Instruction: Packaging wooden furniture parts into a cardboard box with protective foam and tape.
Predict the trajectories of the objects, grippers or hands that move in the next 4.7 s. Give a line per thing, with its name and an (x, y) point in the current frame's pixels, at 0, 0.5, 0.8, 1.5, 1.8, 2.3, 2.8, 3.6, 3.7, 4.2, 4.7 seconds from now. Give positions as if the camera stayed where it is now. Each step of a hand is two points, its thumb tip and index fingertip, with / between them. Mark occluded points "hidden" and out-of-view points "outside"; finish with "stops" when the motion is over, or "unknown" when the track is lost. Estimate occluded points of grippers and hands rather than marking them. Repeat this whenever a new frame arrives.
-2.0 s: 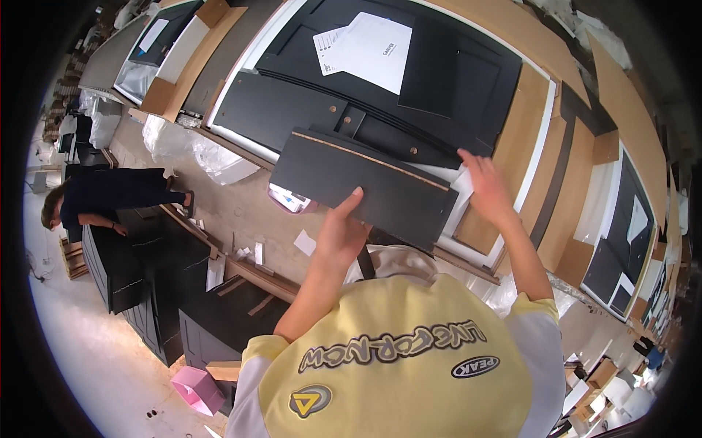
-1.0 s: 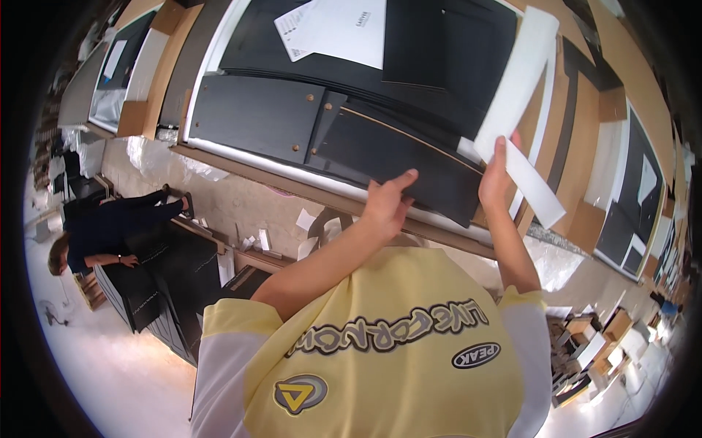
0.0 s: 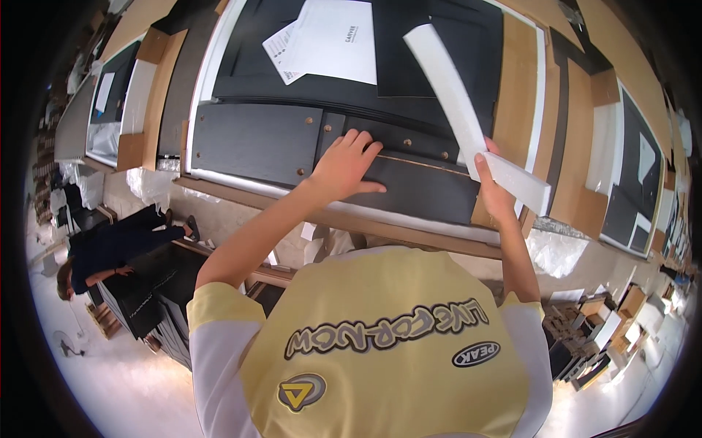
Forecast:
dark grooved panels: (415, 184) (408, 184) (395, 196) stops
long white foam strip: (448, 93) (402, 135) (404, 141) (398, 159) stops
short white foam strip: (516, 182) (459, 207) (453, 200) (319, 154) (309, 152) (336, 144) (362, 178) stops
long narrow cardboard box: (275, 383) (275, 383) (275, 383) (275, 383) (275, 383) (275, 383) (275, 383) (280, 379) (278, 380) (254, 384) (205, 329)
large white foam sheet: hidden hidden hidden hidden hidden hidden outside outside outside outside (195, 434)
left hand: (384, 191)/(381, 146) (384, 189)/(392, 149) (374, 179)/(369, 137) (305, 181)/(298, 145) (308, 172)/(305, 139) (298, 175)/(300, 144) (232, 250)/(227, 242) outside outside outside outside
right hand: (480, 157)/(480, 137) (481, 175)/(453, 147) (476, 173)/(467, 144) (346, 180)/(347, 157) (326, 166)/(335, 149) (340, 161)/(350, 142) (232, 230)/(232, 225) (297, 363)/(292, 350) (293, 364)/(288, 352) (259, 365)/(258, 355) (232, 323)/(232, 309)

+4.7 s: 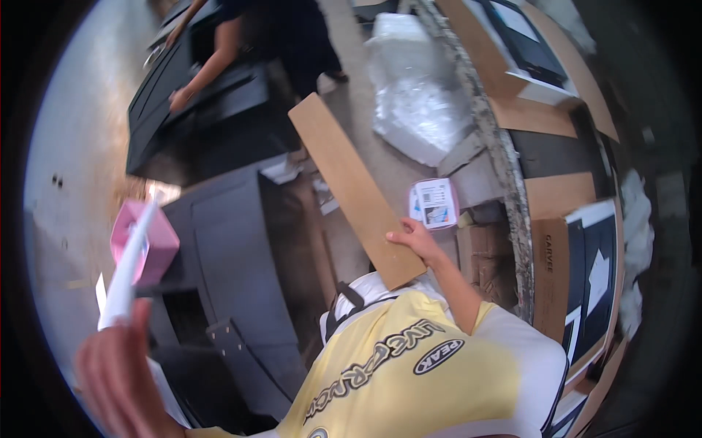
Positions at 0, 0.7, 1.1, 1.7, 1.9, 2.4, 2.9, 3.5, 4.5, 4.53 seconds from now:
long narrow cardboard box: (353, 188) (544, 81) (538, 70) (536, 66) (539, 84) (542, 68) stops
large white foam sheet: (129, 263) outside outside (454, 7) (465, 4) (472, 12) (483, 12) (468, 15) (473, 49) (469, 44)
left hand: (135, 334)/(113, 315) outside outside outside outside outside outside outside (460, 27)/(462, 12) (459, 23)/(460, 11)
right hand: (389, 236)/(391, 224) (545, 105)/(540, 108) (538, 82)/(537, 89) (536, 70)/(555, 74) (530, 84)/(544, 88) (501, 57)/(516, 49) (489, 25)/(505, 15) (473, 34)/(481, 31) (502, 73)/(511, 73) (501, 66)/(509, 66)

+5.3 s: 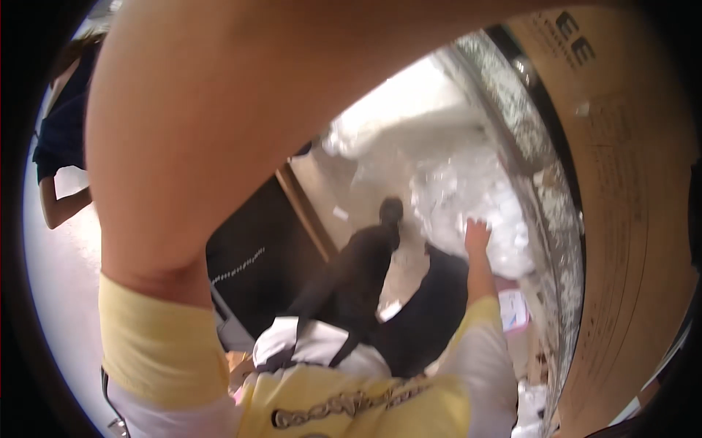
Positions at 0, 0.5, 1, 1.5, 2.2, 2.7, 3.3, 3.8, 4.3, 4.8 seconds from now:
white foam block: hidden hidden outside (615, 376) (606, 354) (620, 341) hidden hidden hidden hidden
right hand: (468, 222)/(468, 215) (488, 237)/(489, 228) unknown

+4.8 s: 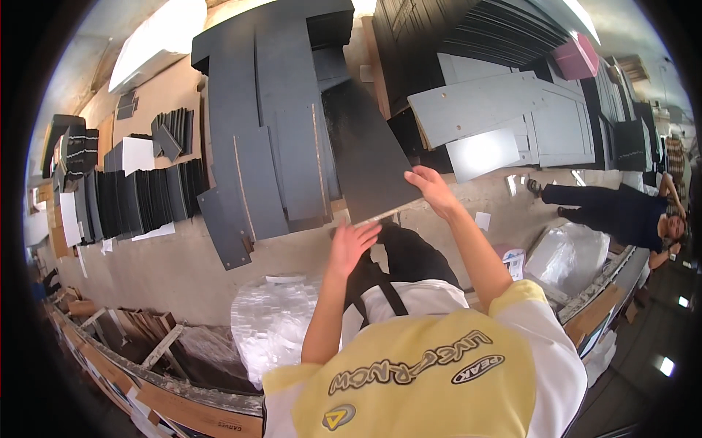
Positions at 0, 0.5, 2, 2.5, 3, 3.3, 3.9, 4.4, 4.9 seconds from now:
long dark panel: (367, 148) (423, 232) (438, 195) (397, 288) (345, 273) (311, 217) (433, 179) (314, 79) (301, 99)
long dark panel with holes: (477, 107) (477, 107) (531, 191) (443, 226) (373, 201) (374, 172) (415, 149) (346, 69) (323, 113)
left hand: (341, 220)/(366, 217) (388, 233)/(393, 230) (407, 204)/(405, 198) (405, 210)/(407, 210) (368, 223)/(356, 203) (371, 244)/(351, 221) (411, 278)/(387, 236) (371, 210)/(322, 163) (344, 239)/(299, 206)
right hand: (407, 173)/(406, 179) (456, 222)/(450, 226) (567, 266)/(553, 254) (500, 329)/(486, 310) (438, 263)/(425, 237) (423, 171)/(388, 166) (495, 229)/(476, 188) (511, 133)/(482, 124) (554, 98)/(557, 100)

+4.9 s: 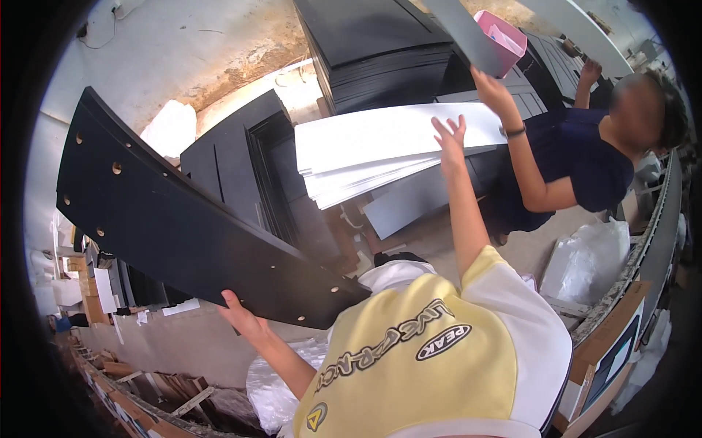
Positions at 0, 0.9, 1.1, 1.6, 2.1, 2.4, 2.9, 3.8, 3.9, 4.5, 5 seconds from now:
long dark panel: (197, 224) (228, 239) (222, 242) (227, 247) (258, 234) (207, 251) (257, 213) (419, 295) (456, 315) (528, 418) outside
long dark panel with holes: (192, 235) (218, 244) (211, 247) (223, 249) (274, 217) (234, 228) (260, 202) (423, 313) (457, 331) (523, 411) outside
small dark panel: (466, 33) (453, 206) (471, 189) hidden hidden hidden hidden hidden hidden hidden hidden
small dark rectangular panel: (404, 206) (404, 206) (404, 206) (404, 206) (404, 206) (404, 206) (404, 206) (404, 206) (404, 206) (371, 271) (516, 386)
left hand: (224, 294)/(216, 279) (236, 289)/(228, 274) (235, 291)/(227, 278) (244, 291)/(229, 283) (251, 278)/(252, 272) (213, 296)/(217, 290) (244, 289)/(244, 295) (323, 316)/(327, 314) (365, 269)/(364, 265) (311, 250)/(314, 248) (487, 328)/(476, 320)
right hand: (431, 121)/(455, 118) (472, 205)/(467, 206) (488, 188)/(483, 189) (474, 200)/(471, 203) (268, 224)/(272, 212) (230, 238)/(236, 227) (255, 244)/(273, 225) (395, 368)/(429, 344) (425, 384)/(456, 361) outside/(503, 437) outside

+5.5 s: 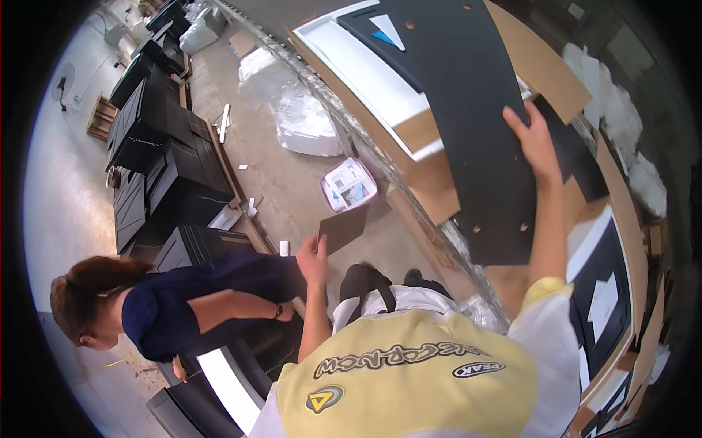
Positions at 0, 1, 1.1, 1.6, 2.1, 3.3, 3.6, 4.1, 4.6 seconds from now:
white foam block: (408, 109) (408, 109) (408, 109) (408, 109) (408, 109) (398, 113) (398, 85) (398, 85) hidden
long dark panel: (477, 126) (358, 69) (352, 74) hidden hidden hidden hidden hidden hidden
long dark panel with holes: (477, 126) (362, 76) (356, 81) stops
small dark rectangular panel: (343, 230) (281, 168) (282, 164) (281, 143) (293, 127) (261, 58) (345, 51) (402, 33) (402, 33)
left hand: (323, 236)/(319, 239) (269, 188)/(267, 194) (269, 183)/(267, 189) (262, 162)/(261, 168) (270, 141)/(266, 149) (206, 62)/(204, 64) (299, 38)/(301, 40) (342, 42)/(345, 45) (294, 109)/(290, 105)
right hand: (503, 109)/(503, 104) (359, 47)/(374, 48) (355, 53)/(371, 51) (372, 81)/(367, 67) (410, 122)/(394, 98) (391, 126)/(394, 101) (405, 83)/(408, 80) (453, 70)/(457, 76) (308, 104)/(299, 112)

